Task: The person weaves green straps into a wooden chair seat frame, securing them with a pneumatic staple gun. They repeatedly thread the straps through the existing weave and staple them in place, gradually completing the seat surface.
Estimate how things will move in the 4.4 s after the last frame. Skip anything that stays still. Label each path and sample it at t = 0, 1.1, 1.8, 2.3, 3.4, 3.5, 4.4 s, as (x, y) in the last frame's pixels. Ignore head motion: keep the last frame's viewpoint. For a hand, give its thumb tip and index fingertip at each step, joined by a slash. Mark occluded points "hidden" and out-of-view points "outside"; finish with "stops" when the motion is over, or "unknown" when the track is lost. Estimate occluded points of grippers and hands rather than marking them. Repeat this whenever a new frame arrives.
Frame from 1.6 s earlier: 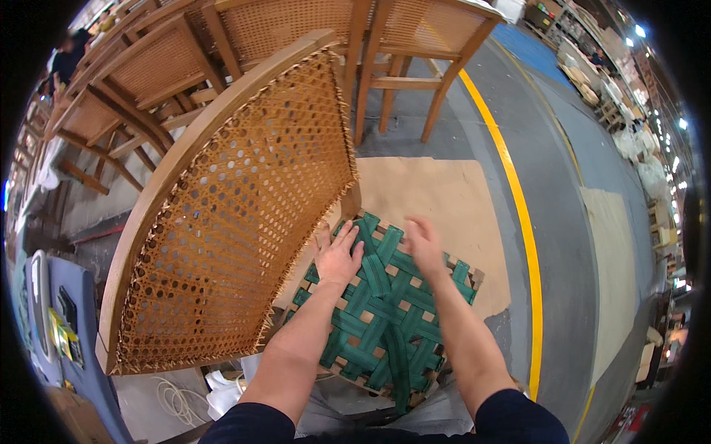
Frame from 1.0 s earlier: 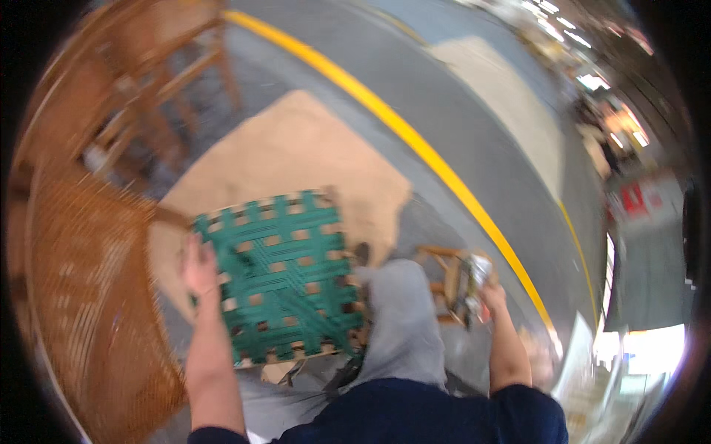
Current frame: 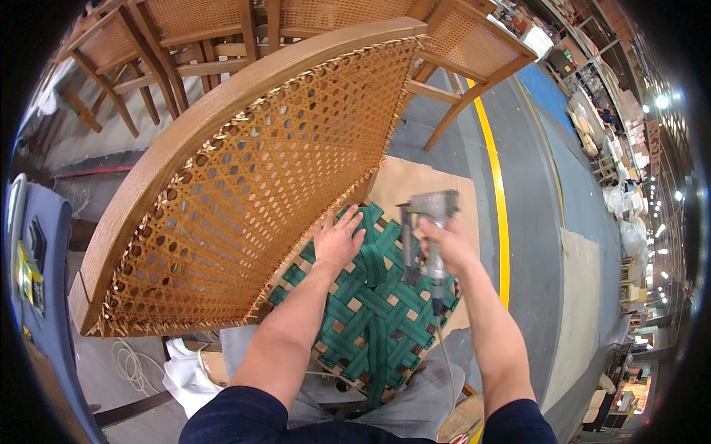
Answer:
wooden cane-back chair with green woven seat: (361, 297) (361, 297) (361, 297) (361, 297) (347, 278) (350, 279) (362, 246)
silver pneumatic staple gun: (429, 231) (383, 228) (376, 227) (384, 228) (460, 409) (459, 410) (449, 432)
long green webbing strap: (377, 350) (377, 350) (377, 350) (377, 350) (377, 350) (377, 350) (361, 375)
left hand: (362, 231)/(359, 214) (358, 236)/(358, 226) (353, 236)/(355, 231) (353, 237)/(356, 231) (337, 347)/(331, 349) (337, 346)/(337, 347) (374, 348)/(360, 337)
right hand: (418, 221)/(421, 222) (365, 219)/(369, 218) (360, 224)/(366, 218) (370, 224)/(375, 222) (472, 405)/(464, 405) (470, 408)/(466, 404) (427, 422)/(431, 415)

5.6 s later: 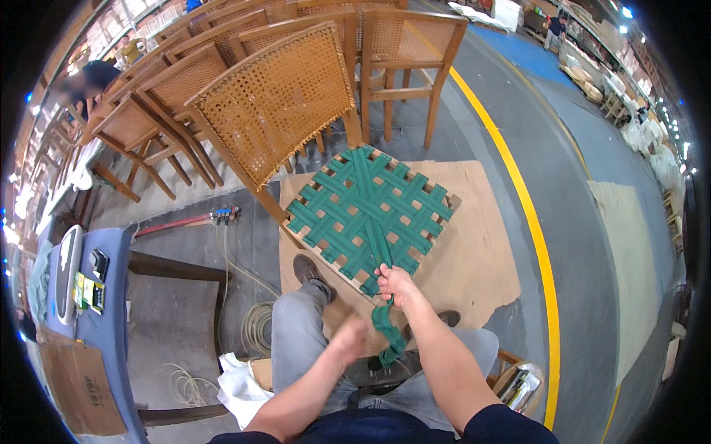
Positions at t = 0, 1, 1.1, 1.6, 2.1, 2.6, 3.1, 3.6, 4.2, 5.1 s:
silver pneumatic staple gun: (520, 387) (520, 387) (520, 387) (520, 387) (520, 387) (520, 387) (514, 395) (527, 372) (412, 308) (415, 314)
long green webbing strap: (384, 291) (390, 311) (389, 313) (389, 315) (386, 313) (392, 324) (385, 321) (381, 319) (389, 313) (392, 315)
left hand: (371, 316)/(372, 318) (345, 254)/(339, 274) (343, 255)/(339, 274) (344, 257)/(342, 273) (381, 318)/(370, 317) (396, 313)/(378, 324) (389, 312)/(372, 320) (394, 313)/(386, 315) (399, 319)/(390, 320) (399, 320)/(390, 327)
right hand: (381, 263)/(376, 273) (391, 319)/(385, 332) (390, 321)/(384, 334) (389, 320)/(385, 334) (379, 317)/(378, 328) (386, 328)/(388, 327) (515, 392)/(523, 386) (524, 358)/(534, 350) (395, 296)/(401, 299) (403, 305)/(407, 308)

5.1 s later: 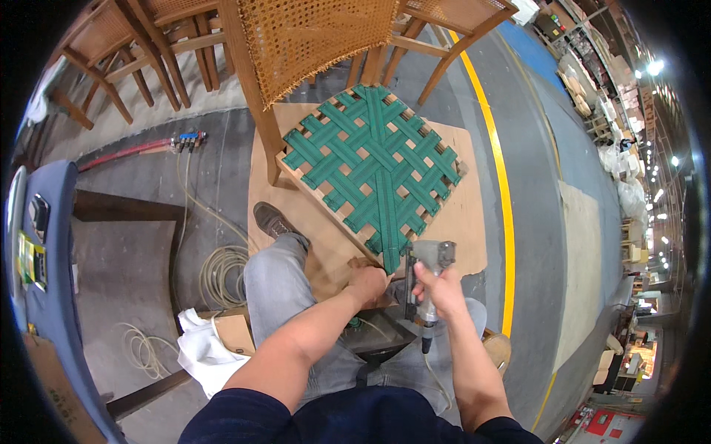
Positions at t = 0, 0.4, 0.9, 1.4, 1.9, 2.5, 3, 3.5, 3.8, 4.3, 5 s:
silver pneumatic staple gun: (427, 277) (446, 281) (417, 267) (412, 268) (491, 297) (481, 353) stops
red-and-white-handled scissors: (488, 381) (488, 381) (488, 381) (488, 381) (488, 381) (488, 381) (488, 381) (492, 387) (483, 305) (412, 248) (504, 374)
long green webbing strap: (388, 272) (374, 257) (371, 251) (369, 252) (361, 254) (360, 259) (370, 267) (368, 253) (374, 251) (379, 253) (385, 272)
left hand: (390, 277)/(377, 282) (387, 232)/(393, 240) (388, 211)/(393, 223) (386, 209)/(391, 219) (384, 225)/(383, 221) (368, 252)/(364, 227) (375, 250)/(379, 252) (375, 216)/(383, 225) (389, 217)/(393, 224) (397, 231)/(400, 239) (393, 266)/(394, 265)
right hand: (415, 267)/(416, 269) (435, 270)/(435, 269) (402, 260)/(404, 263) (395, 264)/(398, 264) (488, 284)/(486, 284) (494, 341)/(486, 341) (480, 372)/(487, 372) (486, 385)/(491, 376) (469, 309)/(481, 289) (411, 259)/(409, 241) (494, 373)/(503, 373)

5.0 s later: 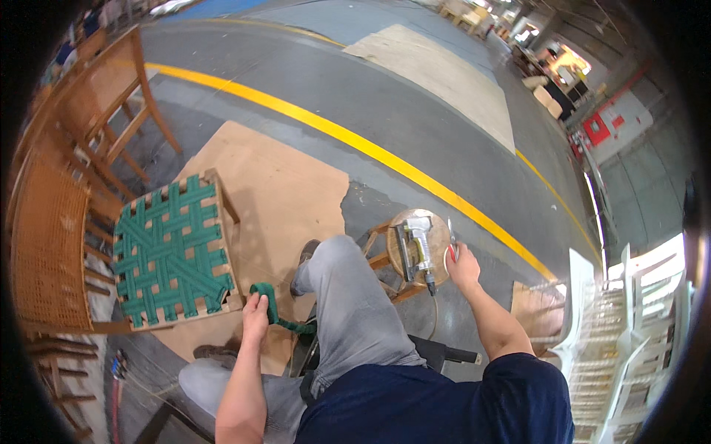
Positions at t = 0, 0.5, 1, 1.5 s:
wooden cane-back chair with green woven seat: (172, 253) (172, 253) (172, 253) (193, 255)
red-and-white-handled scissors: (452, 246) (441, 271) hidden hidden
long green webbing strap: (267, 303) (265, 303) (271, 314) (259, 329)
left hand: (264, 294)/(267, 290) (252, 296)/(255, 293) (262, 320)/(268, 312) (245, 335)/(249, 323)
right hand: (448, 251)/(457, 241) (435, 242)/(439, 227) (201, 160)/(208, 160) (225, 187)/(242, 187)

